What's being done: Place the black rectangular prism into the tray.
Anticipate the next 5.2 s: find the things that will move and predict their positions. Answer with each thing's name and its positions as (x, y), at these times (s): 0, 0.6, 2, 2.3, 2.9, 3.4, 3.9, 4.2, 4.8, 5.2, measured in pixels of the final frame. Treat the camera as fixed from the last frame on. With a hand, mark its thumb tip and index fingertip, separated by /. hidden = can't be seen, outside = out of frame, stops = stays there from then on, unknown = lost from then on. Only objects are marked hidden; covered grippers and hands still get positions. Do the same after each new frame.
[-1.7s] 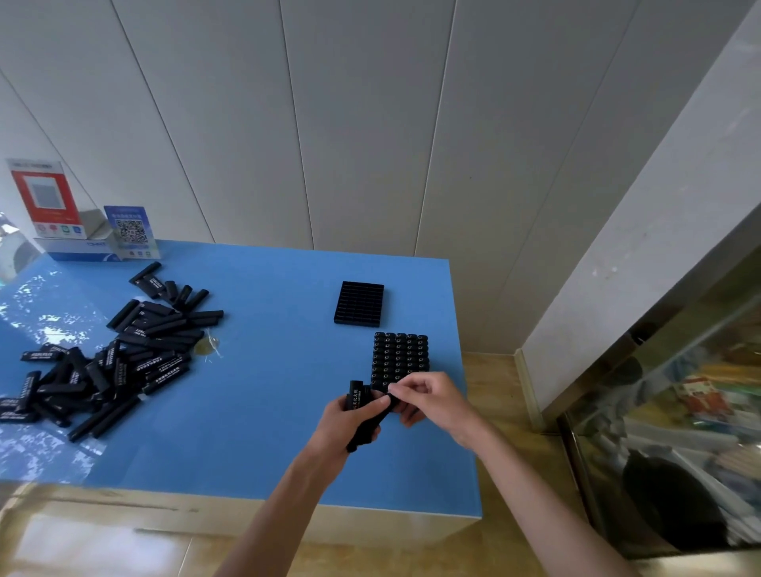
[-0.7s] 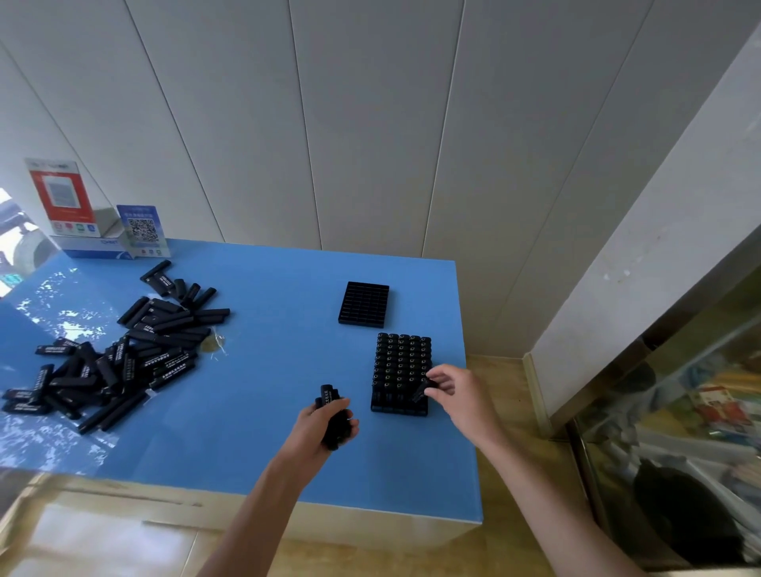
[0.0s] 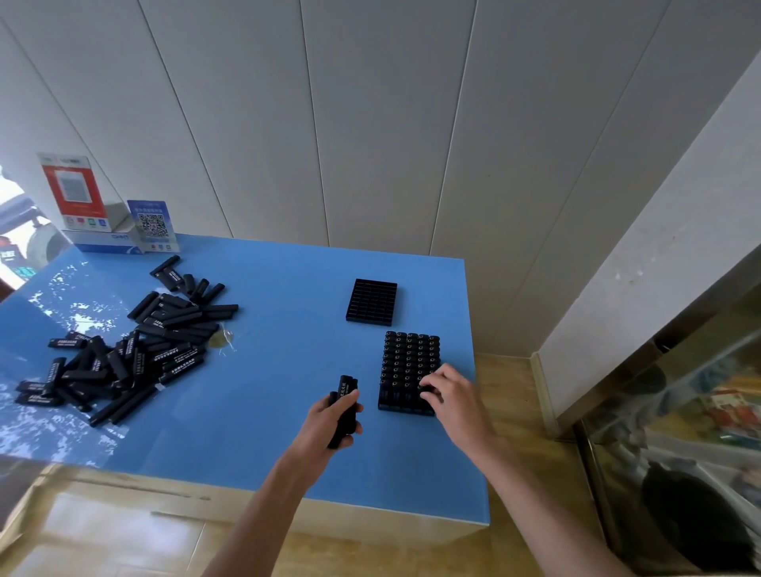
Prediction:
bunch of black lighters: (344, 412) (365, 405) (345, 408) (347, 408) (347, 408) (347, 401) (319, 401) (315, 400) (310, 408) (316, 403)
black rectangular lighter: hidden (389, 394) (438, 388) (438, 392) (436, 386) hidden hidden hidden hidden hidden
black rectangular lighter: hidden hidden hidden hidden (368, 391) (379, 399) (389, 396) (400, 387) (390, 396) (391, 395)
left hand: (360, 395)/(359, 400) (396, 407)/(382, 401) (357, 394)/(359, 396) (363, 395)/(362, 398) (363, 392)/(367, 393) (374, 398)/(374, 400) (337, 388)/(342, 396) (327, 388)/(335, 402) (318, 401)/(330, 401) (321, 400)/(335, 396)
right hand: (423, 393)/(422, 385) (409, 384)/(405, 383) (436, 390)/(439, 386) (436, 394)/(439, 389) (437, 377)/(442, 372) (377, 402)/(372, 385) (390, 412)/(398, 401) (392, 403)/(402, 396) (391, 401)/(393, 390) (412, 402)/(399, 396)

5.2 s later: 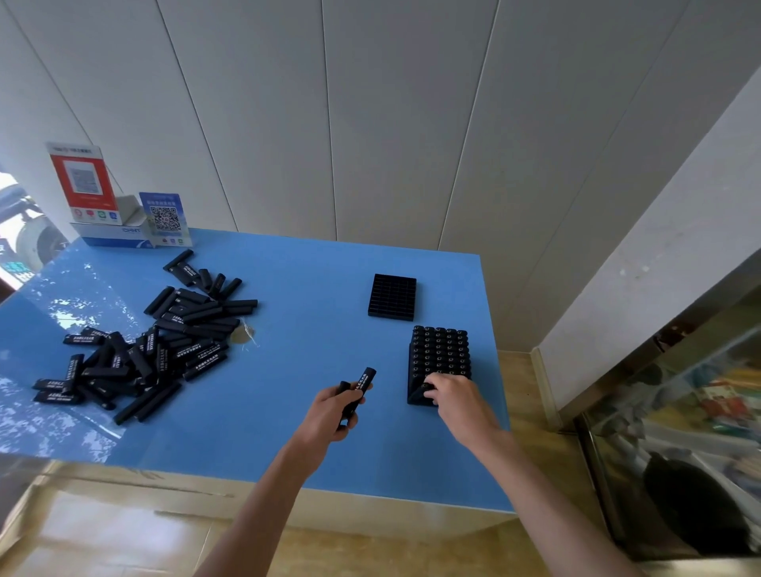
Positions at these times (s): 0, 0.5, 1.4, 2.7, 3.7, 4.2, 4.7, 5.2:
bunch of black lighters: (352, 397) (353, 394) (377, 381) hidden hidden hidden hidden hidden
black rectangular lighter: (364, 382) (377, 382) (412, 383) (432, 390) hidden hidden hidden hidden
black rectangular lighter: hidden hidden hidden (352, 382) (428, 373) (455, 377) (455, 393) (453, 391)
left hand: (357, 394)/(370, 391) (374, 395)/(375, 393) (416, 388)/(404, 386) (361, 388)/(361, 391) (424, 384)/(420, 382) (399, 371)/(401, 361) (377, 380)/(379, 369) (375, 379)/(376, 365)
right hand: (444, 396)/(429, 390) (423, 391)/(440, 401) (414, 397)/(414, 387) (431, 395)/(432, 387) (432, 386)/(428, 374) (451, 387)/(457, 388) (443, 397)/(459, 391) (454, 392)/(453, 391)

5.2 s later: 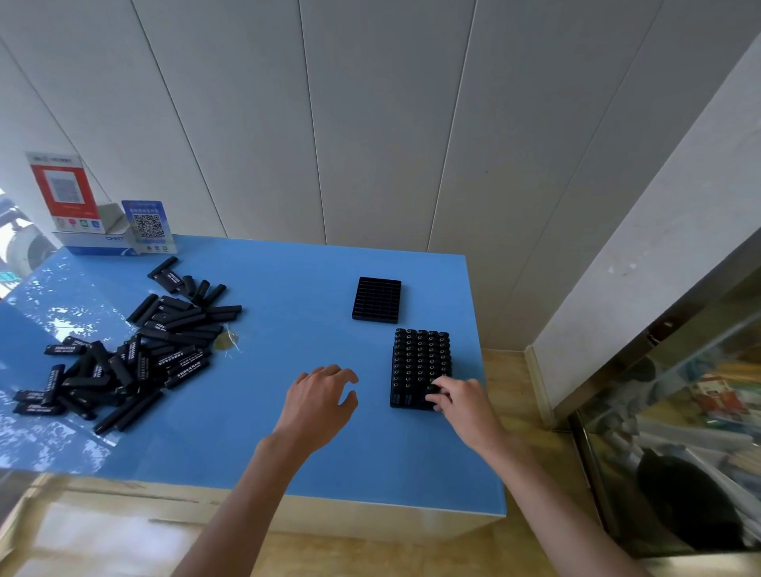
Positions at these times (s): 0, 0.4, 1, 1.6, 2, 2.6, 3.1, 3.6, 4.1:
left hand: (353, 383)/(355, 370) (353, 382)/(356, 369) (364, 377)/(368, 364) (376, 367)/(377, 350) (301, 408)/(303, 391) (1, 544)/(12, 504) outside outside (39, 360)/(63, 328)
right hand: (435, 395)/(434, 394) (441, 398)/(443, 407) (419, 397)/(442, 403) (423, 363)/(417, 351) (369, 378)/(362, 365) (139, 459)/(144, 438) (39, 428)/(52, 411) (55, 336)/(68, 328) (83, 329)/(96, 321)

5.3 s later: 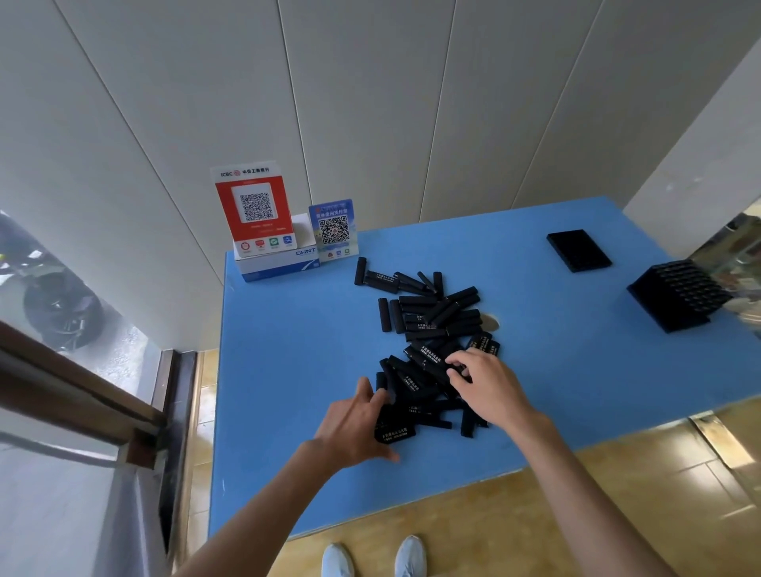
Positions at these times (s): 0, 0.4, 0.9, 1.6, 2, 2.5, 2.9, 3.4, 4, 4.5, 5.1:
bunch of black lighters: (388, 424) (385, 426) (373, 422) (301, 387) (295, 386) (296, 382) (298, 368) (300, 368) (306, 372) (413, 360) (664, 407)
small bunch of black lighters: hidden hidden hidden (477, 358) (472, 357) (463, 348) (447, 332) (435, 347) (447, 340) (551, 378) outside
left hand: (397, 454)/(383, 398) (393, 437)/(375, 408) (379, 438)/(361, 412) (326, 391)/(311, 388) (311, 385)/(299, 386) (311, 362)/(306, 368) (323, 359)/(315, 355) (325, 364)/(318, 364) (335, 374)/(324, 371) (438, 372)/(428, 369) (693, 429)/(677, 417)
right hand: (451, 367)/(447, 360) (454, 374)/(450, 367) (457, 379)/(453, 372) (454, 374)/(468, 355) (447, 377)/(463, 359) (452, 355)/(458, 356) (430, 326)/(435, 343) (419, 355)/(436, 343) (438, 339)/(434, 343) (535, 365)/(531, 365) outside

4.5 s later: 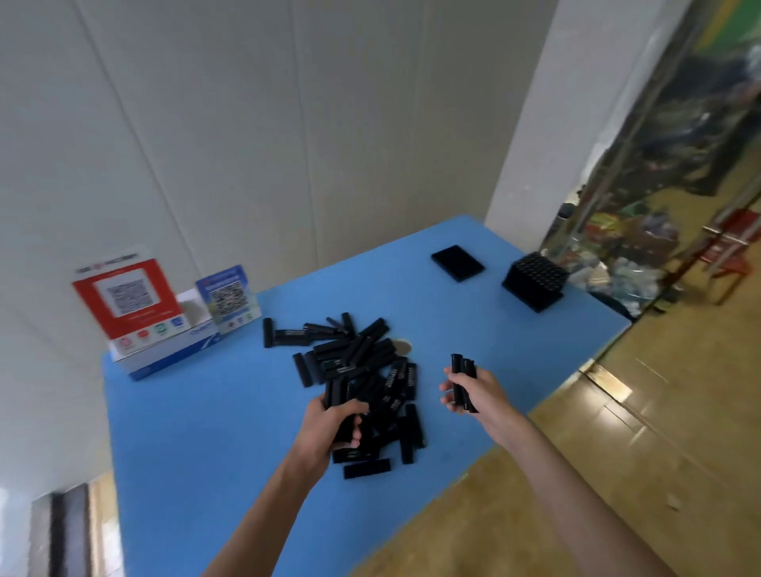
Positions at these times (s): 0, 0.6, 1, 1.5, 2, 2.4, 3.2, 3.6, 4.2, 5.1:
bunch of black lighters: (340, 407) (550, 377) (601, 340) (604, 304) (606, 296) (606, 296) (587, 297) (563, 311) (561, 307) (576, 291)
small bunch of black lighters: (464, 382) (661, 383) (688, 343) (645, 290) (618, 276) (613, 279) hidden hidden hidden hidden
black rectangular lighter: hidden hidden hidden hidden hidden hidden (586, 267) (584, 267) (572, 281) hidden
left hand: (367, 410)/(357, 410) (574, 388)/(561, 382) (625, 348)/(612, 344) (627, 297)/(610, 306) (616, 276)/(606, 289) (602, 279)/(610, 283) (586, 283)/(586, 287) (568, 293)/(556, 302) (569, 291)/(554, 300) (585, 274)/(573, 283)
right hand: (448, 374)/(446, 376) (647, 378)/(646, 374) (677, 342)/(673, 339) (645, 291)/(636, 285) (611, 278)/(608, 281) (609, 280)/(604, 286) (581, 264)/(585, 272) (581, 277)/(580, 273) (573, 287)/(566, 281) (584, 274)/(582, 271)

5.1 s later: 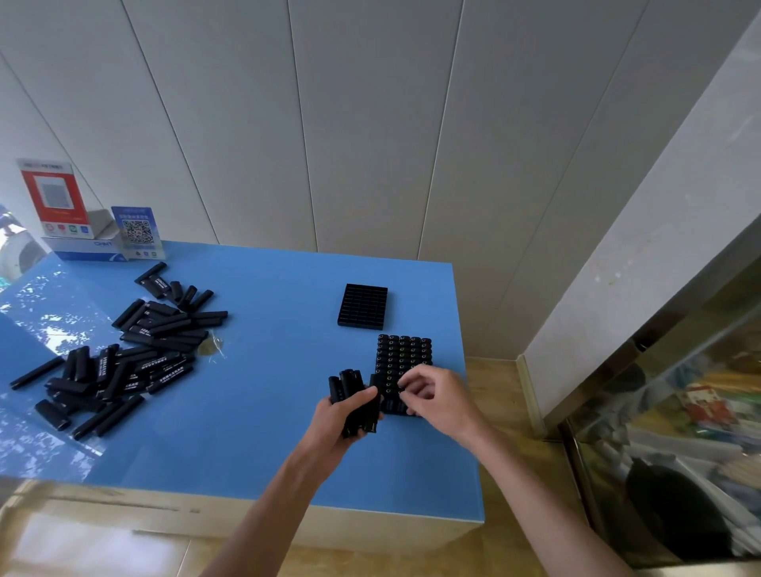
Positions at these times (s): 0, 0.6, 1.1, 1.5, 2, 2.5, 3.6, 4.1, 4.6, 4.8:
bunch of black lighters: (354, 402) (360, 401) (344, 408) (335, 406) (340, 404) (337, 402) (293, 301) (291, 289) (290, 284) (292, 282)
black rectangular lighter: (376, 399) (396, 403) (435, 390) (435, 397) (433, 399) (434, 399) hidden hidden hidden hidden
black rectangular lighter: hidden hidden hidden hidden hidden hidden (316, 298) (341, 284) (352, 270) (351, 273)
left hand: (378, 390)/(377, 393) (387, 388)/(389, 396) (368, 403)/(362, 406) (354, 401)/(351, 403) (361, 399)/(355, 402) (359, 396)/(353, 399) (312, 310)/(305, 308) (310, 289)/(303, 293) (302, 282)/(300, 289) (303, 278)/(303, 285)
right hand: (404, 393)/(401, 387) (388, 416)/(387, 393) (435, 388)/(437, 384) (434, 402)/(431, 394) (430, 403)/(428, 396) (425, 403)/(431, 396) (332, 298)/(329, 295) (355, 274)/(355, 275) stops

